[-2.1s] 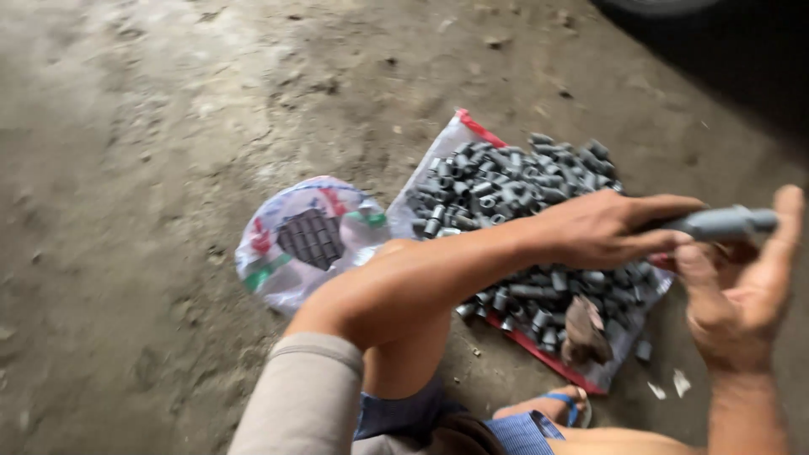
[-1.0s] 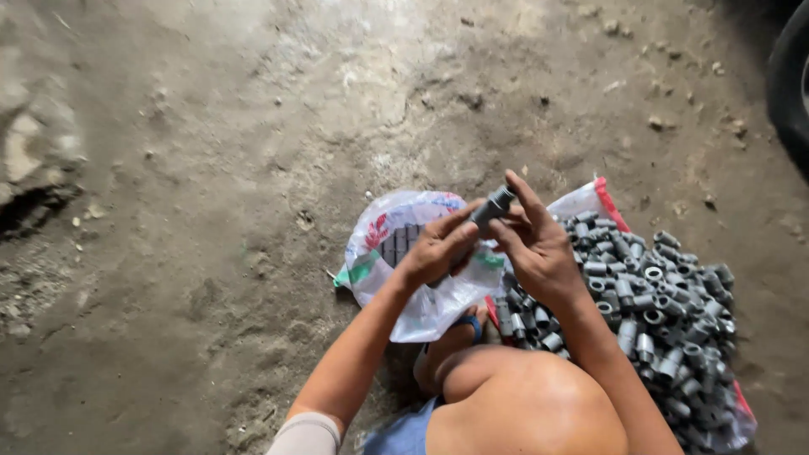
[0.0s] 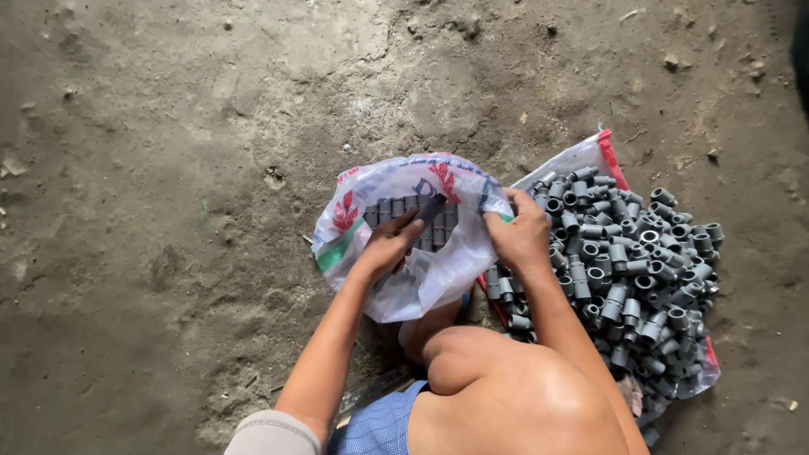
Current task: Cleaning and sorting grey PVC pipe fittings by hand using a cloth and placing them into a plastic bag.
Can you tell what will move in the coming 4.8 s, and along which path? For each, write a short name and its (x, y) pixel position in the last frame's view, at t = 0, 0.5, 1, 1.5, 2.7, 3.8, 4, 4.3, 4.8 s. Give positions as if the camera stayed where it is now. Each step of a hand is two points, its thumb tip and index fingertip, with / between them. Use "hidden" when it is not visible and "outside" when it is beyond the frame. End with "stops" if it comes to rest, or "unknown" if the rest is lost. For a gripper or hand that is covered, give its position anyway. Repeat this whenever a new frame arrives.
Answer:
white printed plastic bag: (407, 234) (408, 234) (411, 224) (410, 224) (406, 232) (407, 232) (409, 228) (399, 226) (403, 202)
left hand: (421, 221)/(416, 212) (433, 201)/(427, 203) (440, 209)/(439, 222) (408, 196)/(406, 204) (406, 258)/(396, 217) (408, 233)/(405, 213) (401, 226)/(408, 199) (408, 255)/(417, 215) (416, 171)/(426, 139)
right hand: (490, 210)/(496, 193) (490, 207)/(496, 190) (485, 208)/(494, 193) (480, 205)/(491, 189) (482, 215)/(492, 195) (338, 339)/(364, 325) outside outside outside/(709, 449)

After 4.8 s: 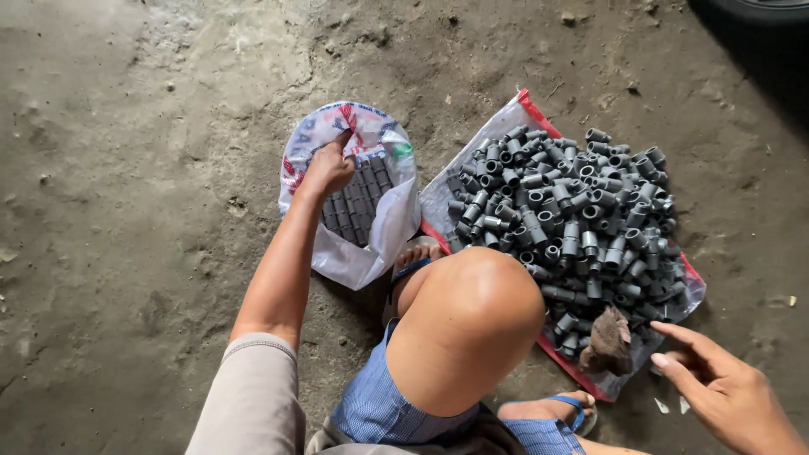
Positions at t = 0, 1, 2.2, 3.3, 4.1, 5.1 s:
stack of grey PVC fittings: hidden hidden hidden (600, 297) (583, 281) (595, 283)
left hand: (347, 158)/(351, 130) (417, 162)/(410, 181) (521, 252)/(515, 260) (614, 304)/(602, 301) (597, 274)/(588, 277) (608, 276)/(607, 256)
right hand: (663, 366)/(658, 330) (541, 315)/(546, 304) (569, 260)/(577, 256) (633, 292)/(623, 302) (595, 288)/(601, 283) (602, 293)/(601, 290)

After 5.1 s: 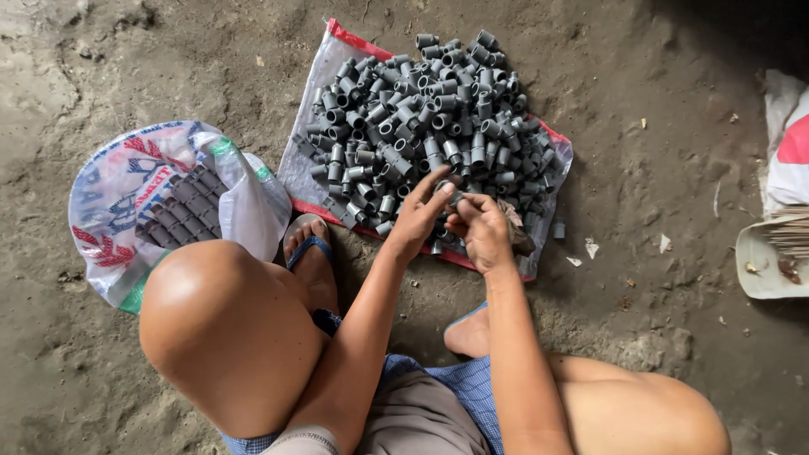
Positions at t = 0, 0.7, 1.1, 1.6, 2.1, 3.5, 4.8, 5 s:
stack of grey PVC fittings: (450, 196) (398, 209) (408, 217) (448, 204) (434, 214) (446, 214) (403, 233) (402, 228)
left hand: (450, 186)/(448, 166) (403, 196)/(411, 219) (412, 210)/(415, 221) (453, 199)/(450, 219) (409, 181)/(434, 200) (445, 195)/(445, 225) (400, 213)/(401, 215) (404, 215)/(403, 217)
right hand: (463, 201)/(462, 198) (418, 234)/(432, 226) (427, 212)/(426, 218) (466, 205)/(462, 191) (479, 199)/(471, 187) (448, 220)/(450, 216) (430, 251)/(443, 249) (445, 237)/(438, 245)

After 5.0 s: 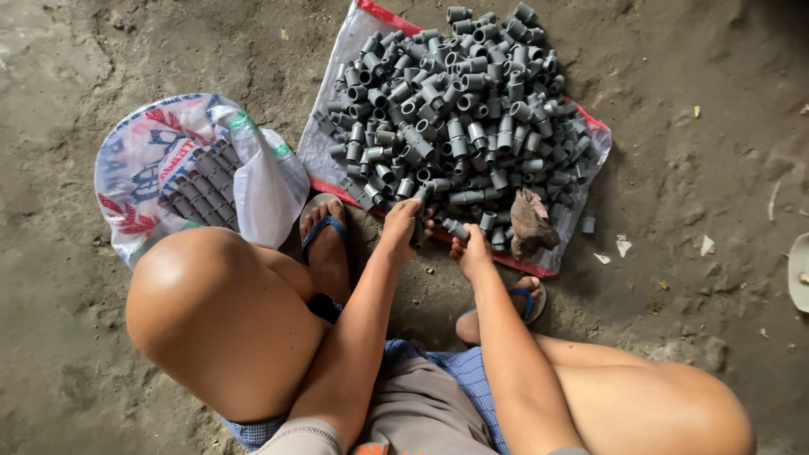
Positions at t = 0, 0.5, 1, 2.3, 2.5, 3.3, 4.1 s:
brown cleaning cloth: (531, 222) (531, 222) (531, 222) (479, 187) (502, 202) (498, 198) (521, 255)
stack of grey PVC fittings: (420, 212) (445, 210) (464, 215) (458, 215) (467, 205) (459, 204) (421, 206)
left hand: (421, 200)/(421, 201) (452, 200)/(451, 203) (466, 204)/(472, 227) (461, 179)/(471, 171) (485, 192)/(488, 180) (462, 183)/(472, 198) (408, 181)/(430, 198)
right hand: (464, 224)/(457, 232) (480, 200)/(476, 207) (482, 195)/(477, 211) (474, 191)/(486, 192) (494, 194)/(506, 202) (491, 201)/(500, 216) (530, 233)/(541, 242)

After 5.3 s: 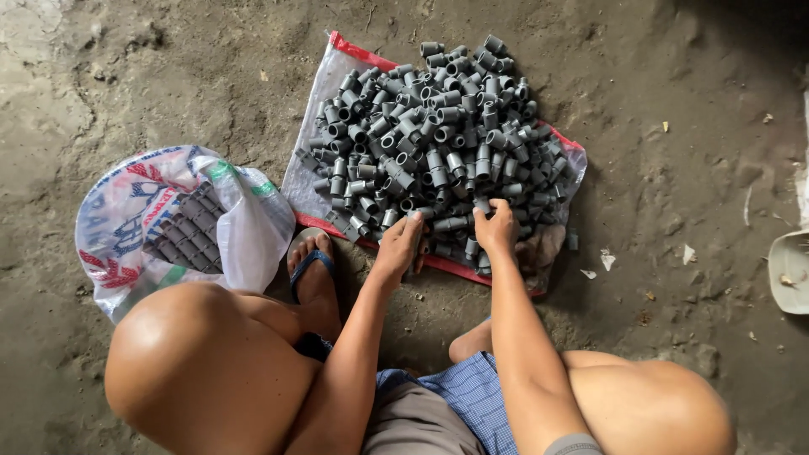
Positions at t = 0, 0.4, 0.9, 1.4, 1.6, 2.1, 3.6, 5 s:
brown cleaning cloth: (540, 253) (540, 253) (540, 253) (537, 251) (539, 250) (488, 250) (416, 234) (444, 237)
stack of grey PVC fittings: (416, 236) (437, 239) (451, 250) (435, 263) (434, 260) (451, 258) (400, 228) (437, 267)
left hand: (419, 212)/(429, 228) (450, 250)/(445, 231) (461, 244)/(466, 237) (449, 239)/(454, 240) (438, 229)/(449, 233) (468, 233)/(478, 229) (370, 188)/(400, 188) (443, 221)/(452, 230)
right hand: (478, 209)/(491, 203) (475, 207)/(470, 204) (516, 221)/(506, 211) (512, 251)/(519, 249) (536, 246)/(540, 251) (478, 227)/(495, 206) (466, 240)/(446, 231) (447, 221)/(452, 211)

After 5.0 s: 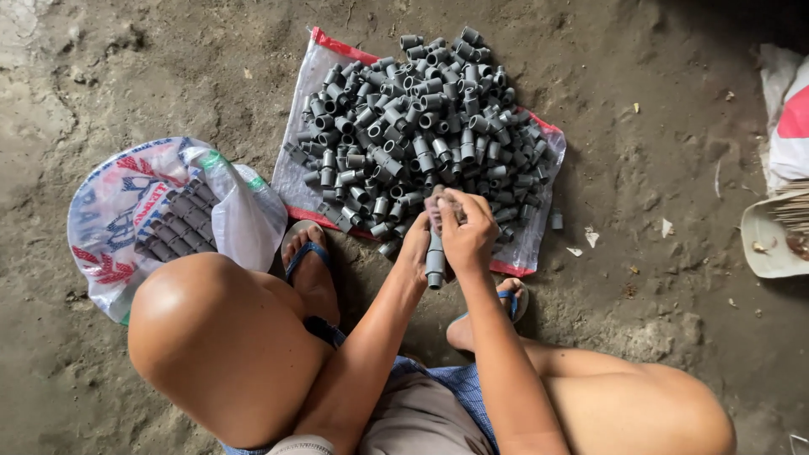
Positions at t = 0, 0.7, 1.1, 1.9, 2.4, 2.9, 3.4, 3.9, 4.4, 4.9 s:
brown cleaning cloth: (442, 210) (528, 242) (525, 229) (525, 229) (525, 229) (525, 229) (522, 233) (460, 197) (480, 195) (527, 198)
stack of grey PVC fittings: (435, 250) (420, 232) (416, 234) (430, 252) (448, 244) (443, 236) (434, 246) (435, 270) (450, 271) (461, 260)
left hand: (438, 205)/(448, 214) (407, 205)/(427, 213) (407, 204)/(419, 214) (447, 215)/(450, 217) (462, 233)/(460, 217) (454, 232)/(451, 219) (450, 219)/(455, 224) (455, 232)/(470, 236) (467, 222)/(471, 250) (476, 219)/(480, 240)
right hand: (443, 200)/(448, 190) (568, 222)/(572, 224) (481, 185)/(491, 180) (470, 201)/(465, 189) (470, 219)/(488, 198) (466, 208)/(454, 215) (530, 242)/(535, 244) (479, 222)/(479, 206) (479, 196)/(493, 201) (525, 202)/(516, 202)

